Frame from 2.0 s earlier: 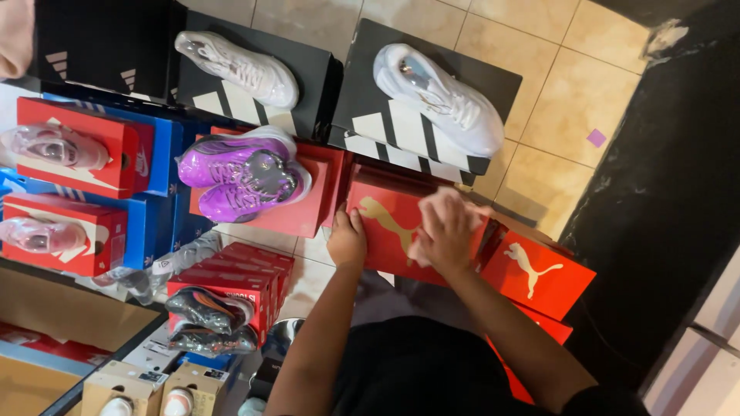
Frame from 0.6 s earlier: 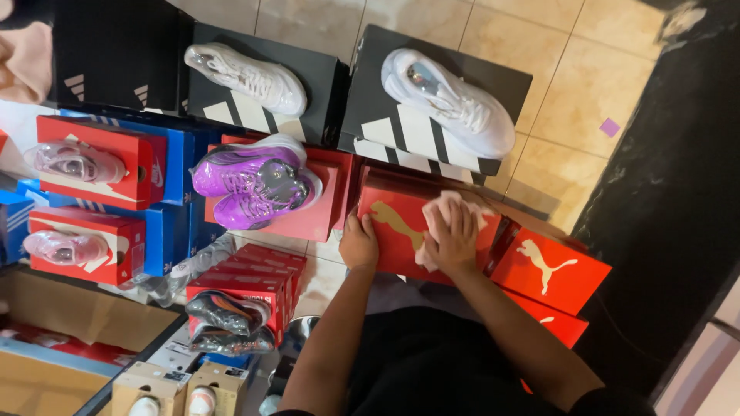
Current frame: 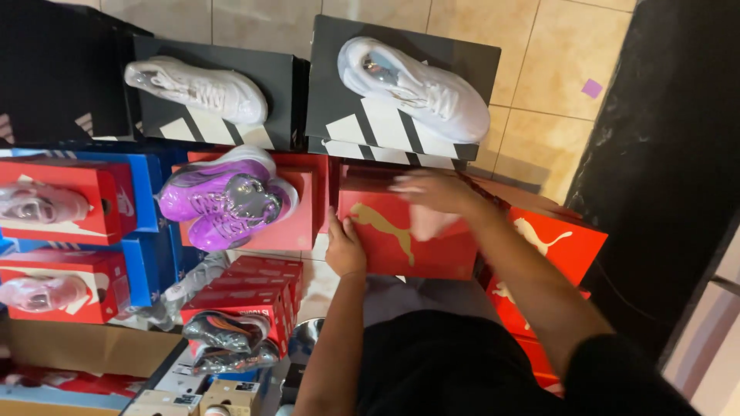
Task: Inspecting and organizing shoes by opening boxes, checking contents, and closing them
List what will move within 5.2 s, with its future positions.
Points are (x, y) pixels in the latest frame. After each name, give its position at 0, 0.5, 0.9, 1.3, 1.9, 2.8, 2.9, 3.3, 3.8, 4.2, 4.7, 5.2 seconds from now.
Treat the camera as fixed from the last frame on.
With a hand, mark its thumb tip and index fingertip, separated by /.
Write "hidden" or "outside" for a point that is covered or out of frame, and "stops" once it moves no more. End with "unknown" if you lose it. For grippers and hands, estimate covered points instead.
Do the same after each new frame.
pink cleaning cloth: (430, 215) (364, 217) (463, 236) (402, 252) (464, 279) (373, 270) (348, 300) (375, 308) (349, 208) (342, 275) (370, 240) (449, 198)
red Puma shoebox with gold logo: (407, 233) (407, 233) (407, 233) (407, 233) (409, 229) (414, 235) (418, 239) (424, 255) (424, 246) (422, 261) (433, 242) (420, 237)
left hand: (347, 222)/(330, 210) (348, 222)/(335, 210) (352, 221)/(345, 206) (358, 224)/(353, 206) (369, 235)/(348, 214) (366, 237)/(346, 215) (365, 241)/(347, 218) (378, 314)/(369, 289) (353, 213)/(356, 212) (345, 281)/(346, 278) (353, 231)/(355, 231) (382, 217)/(377, 205)
right hand: (401, 197)/(396, 188) (348, 194)/(335, 183) (469, 236)/(467, 221) (388, 274)/(382, 254) (490, 253)/(485, 243) (412, 268)/(421, 264) (375, 287)/(373, 287) (399, 292)/(390, 273) (445, 260)/(490, 231) (462, 275)/(489, 251) (490, 227)/(510, 192) (397, 241)/(406, 212)

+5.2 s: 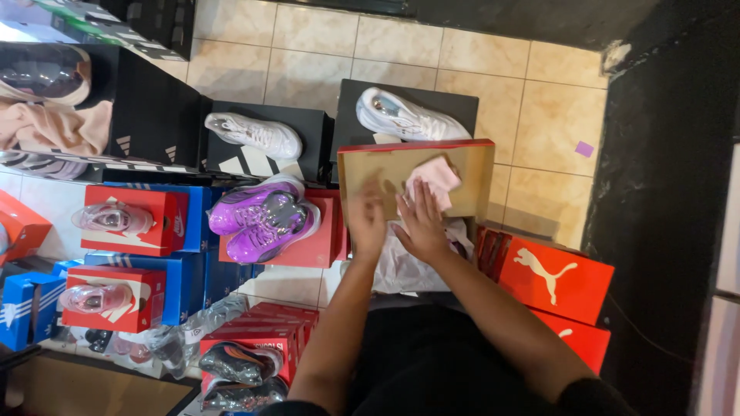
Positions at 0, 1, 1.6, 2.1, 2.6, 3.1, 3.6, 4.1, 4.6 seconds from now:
pink cleaning cloth: (434, 181) (444, 165) (370, 163) (378, 168) (501, 317) (491, 280) (531, 301) (637, 226) (568, 246)
red Puma shoebox with gold logo: (414, 217) (412, 202) (413, 205) (417, 208) (429, 226) (415, 246) (451, 249) (584, 177) (537, 213)
left hand: (379, 195)/(374, 184) (337, 160)/(344, 154) (336, 160)/(344, 157) (340, 162)/(347, 158) (322, 213)/(358, 202) (372, 248)/(354, 236) (410, 256)/(397, 231) (544, 177)/(533, 153) (510, 208)/(504, 196)
right hand: (396, 224)/(400, 195) (425, 167)/(456, 149) (368, 178)/(365, 162) (381, 188)/(375, 173) (501, 297)/(487, 288) (469, 246)/(476, 234) (519, 278)/(516, 257) (663, 209)/(667, 204) (574, 226)/(584, 231)

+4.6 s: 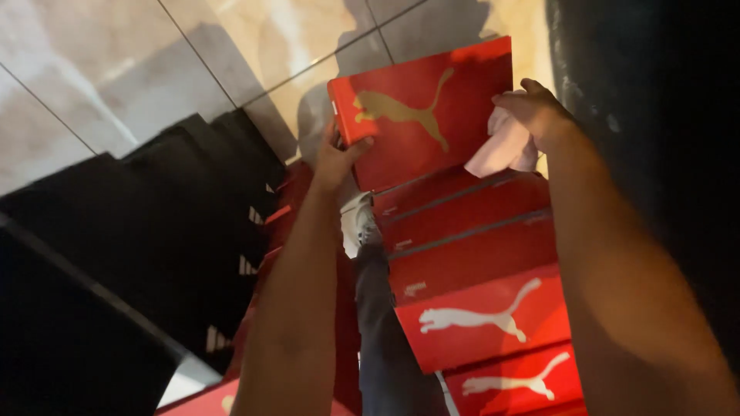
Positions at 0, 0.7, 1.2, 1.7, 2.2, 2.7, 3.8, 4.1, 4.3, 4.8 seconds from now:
pink cleaning cloth: (503, 144) (488, 142) (478, 133) (375, 232) outside (313, 393) outside outside outside outside
red Puma shoebox with gold logo: (422, 113) (417, 109) (415, 94) (350, 140) stops
red Puma shoebox with gold logo: (214, 402) (214, 402) (214, 402) (214, 402) (218, 415) (219, 390) outside stops
left hand: (368, 146)/(350, 114) (367, 146)/(345, 126) (365, 141)/(345, 126) (349, 237)/(337, 210) outside outside outside outside outside outside
right hand: (501, 102)/(526, 84) (477, 116)/(505, 81) (460, 110)/(474, 80) (371, 222)/(378, 170) outside/(246, 361) (260, 383)/(246, 320) outside outside outside outside

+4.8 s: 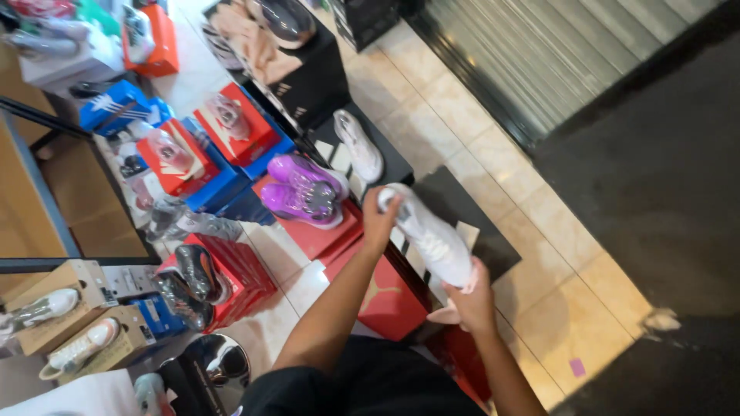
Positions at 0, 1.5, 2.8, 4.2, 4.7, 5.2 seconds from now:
pink cleaning cloth: (451, 307) (374, 222) (422, 296) (522, 328) (475, 340) (498, 276)
red Puma shoebox with gold logo: (379, 292) (379, 292) (379, 292) (496, 247) (472, 253) (485, 255)
white sneaker with pale blue heel: (428, 237) (373, 149) (384, 148) stops
left hand: (402, 196)/(388, 186) (358, 111)/(352, 112) (377, 264)/(370, 250) (473, 206)/(464, 195) (417, 191)/(421, 204) (449, 208)/(450, 195)
right hand: (439, 278)/(469, 251) (380, 186)/(392, 189) (387, 297)/(402, 282) (543, 299)/(556, 308) (507, 319)/(504, 315) (481, 281)/(498, 256)

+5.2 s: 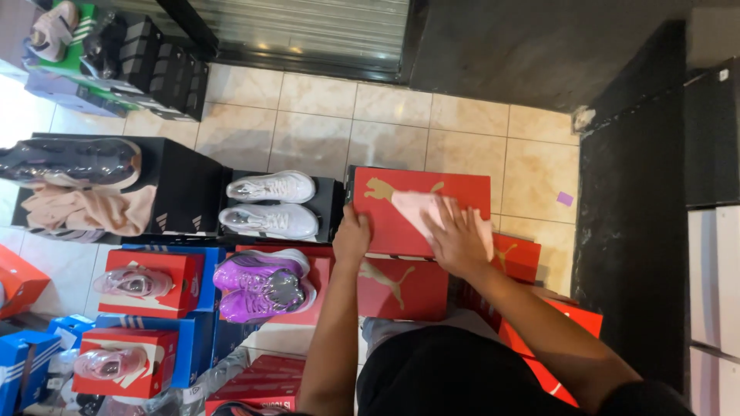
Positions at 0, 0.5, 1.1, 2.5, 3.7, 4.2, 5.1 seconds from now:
pink cleaning cloth: (439, 220) (428, 172) (464, 184) (427, 184) (481, 264) (496, 292) (335, 257)
left hand: (360, 213)/(350, 203) (356, 211)/(343, 200) (361, 209)/(344, 192) (359, 205)/(348, 187) (360, 206)/(347, 187) (361, 206)/(350, 188) (357, 245)/(353, 245)
right hand: (434, 235)/(425, 208) (411, 197)/(412, 172) (433, 175)/(441, 174) (412, 200)/(404, 177) (486, 217)/(475, 214) (501, 262)/(498, 258) (407, 201)/(406, 161)

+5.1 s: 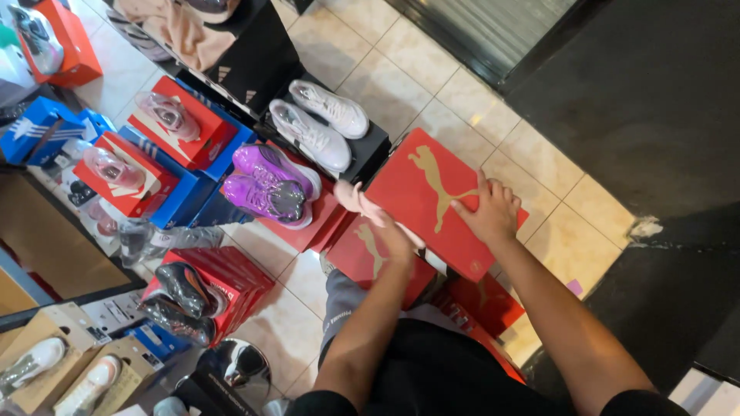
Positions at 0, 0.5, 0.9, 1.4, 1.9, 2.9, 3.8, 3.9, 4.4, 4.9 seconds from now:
pink cleaning cloth: (361, 203) (381, 217) (448, 283) (394, 182) (385, 192) (484, 210) (506, 216) (470, 217) (501, 297) (564, 250)
red Puma shoebox with gold logo: (443, 203) (443, 203) (443, 203) (443, 203) (443, 203) (443, 203) (443, 203) (443, 203) (466, 234) (511, 201)
left hand: (385, 207)/(382, 206) (400, 212)/(395, 211) (429, 254)/(451, 259) (408, 157)/(400, 169) (389, 183)/(387, 197) (424, 181)/(421, 159) (424, 182)/(428, 162) (425, 181)/(429, 162) (423, 189)/(423, 164) (465, 105)/(482, 100)
right hand: (453, 203)/(478, 170) (457, 203)/(485, 171) (456, 202)/(484, 169) (466, 219)/(494, 185) (465, 226)/(492, 190) (471, 219)/(489, 202) (487, 231)/(505, 209) (460, 237)/(472, 221) (516, 289)/(526, 287) (594, 260)/(588, 260)

